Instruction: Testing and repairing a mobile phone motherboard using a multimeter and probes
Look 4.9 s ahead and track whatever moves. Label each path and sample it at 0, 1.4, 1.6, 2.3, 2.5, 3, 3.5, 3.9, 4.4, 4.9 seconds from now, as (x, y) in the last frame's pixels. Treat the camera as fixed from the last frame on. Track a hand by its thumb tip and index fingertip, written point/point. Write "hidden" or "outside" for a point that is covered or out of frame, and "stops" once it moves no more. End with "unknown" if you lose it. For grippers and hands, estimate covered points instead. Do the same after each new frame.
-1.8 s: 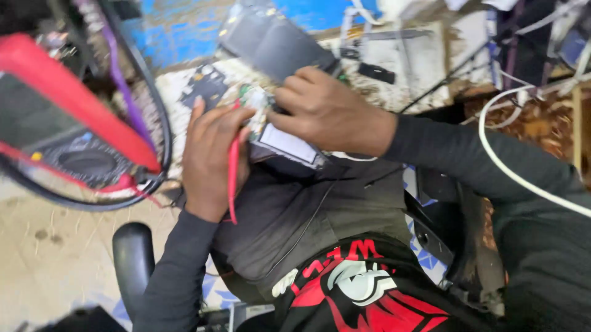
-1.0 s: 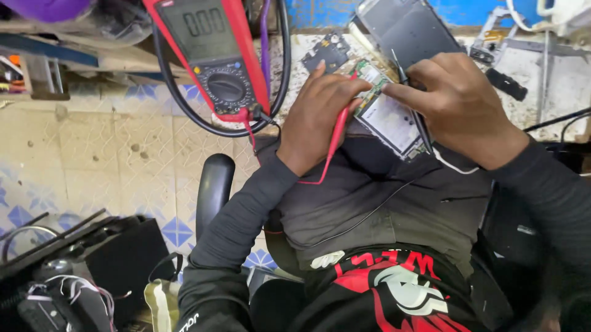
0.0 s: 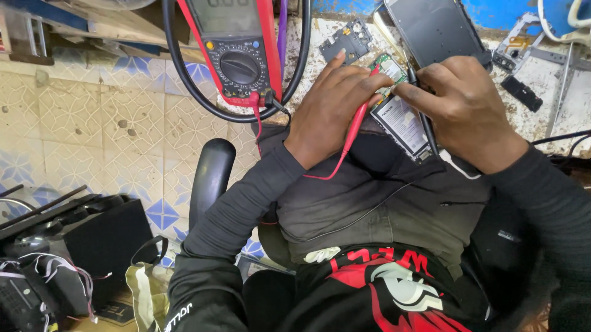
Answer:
opened smartphone: (403, 111) (438, 81) stops
red multimeter probe: (358, 115) (332, 110) (336, 111) (348, 113) (348, 114) (347, 113) (347, 114) (347, 107) stops
black multimeter probe: (421, 109) (513, 148) (511, 147) stops
left hand: (376, 97)/(389, 81) (358, 92)/(371, 69) (362, 95)/(374, 72) (365, 95)/(378, 86) (364, 93)/(378, 86) (363, 91)/(377, 85) (360, 94)/(376, 88) (357, 89)/(372, 78) (358, 90)/(373, 79) (348, 91)/(374, 78)
right hand: (417, 86)/(400, 86) (482, 117)/(491, 95) stops

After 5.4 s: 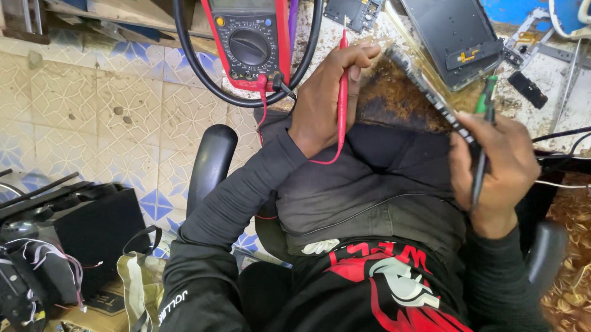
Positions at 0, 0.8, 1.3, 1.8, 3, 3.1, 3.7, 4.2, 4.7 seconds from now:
opened smartphone: (432, 94) (408, 101) (411, 102) (414, 103) (408, 100) (407, 101) (446, 73) (447, 67) (422, 97)
red multimeter probe: (343, 88) (365, 93) (367, 90) (369, 88) (366, 93) (366, 95) (340, 86) (341, 83) (335, 84)
black multimeter probe: (482, 157) (436, 102) (430, 87) (423, 88) (432, 157) (433, 157) (503, 143) (510, 125) (461, 159)
left hand: (355, 68)/(367, 64) (382, 88)/(388, 70) (388, 92)/(383, 75) (386, 94)/(388, 72) (380, 88)/(386, 64) (380, 89)/(386, 66) (370, 85)/(371, 49) (368, 79)/(363, 37) (353, 84)/(369, 33)
right hand: (460, 133)/(466, 115) (422, 85)/(412, 80) (427, 66)/(409, 76) (431, 65)/(409, 76) (405, 147)/(423, 117) (412, 144)/(424, 116) (487, 100)/(488, 85) (499, 87)/(499, 71) (436, 136)/(446, 127)

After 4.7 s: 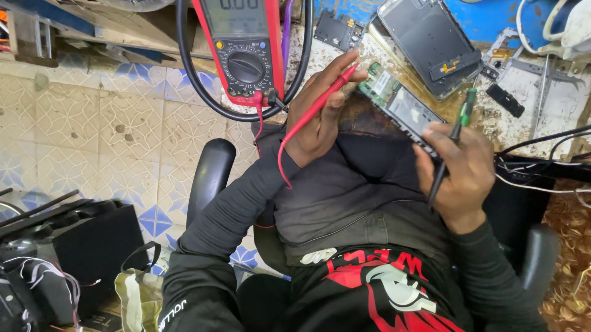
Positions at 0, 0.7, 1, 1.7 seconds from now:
opened smartphone: (404, 108) (393, 111) stops
red multimeter probe: (323, 98) (341, 109) (344, 113) (345, 113)
black multimeter probe: (444, 164) (439, 102) (413, 84) (396, 75)
left hand: (339, 97)/(352, 53) (363, 96)/(375, 73) stops
right hand: (420, 143)/(429, 135) (406, 89)/(409, 77) (387, 86)/(393, 72) (401, 76)/(380, 73)

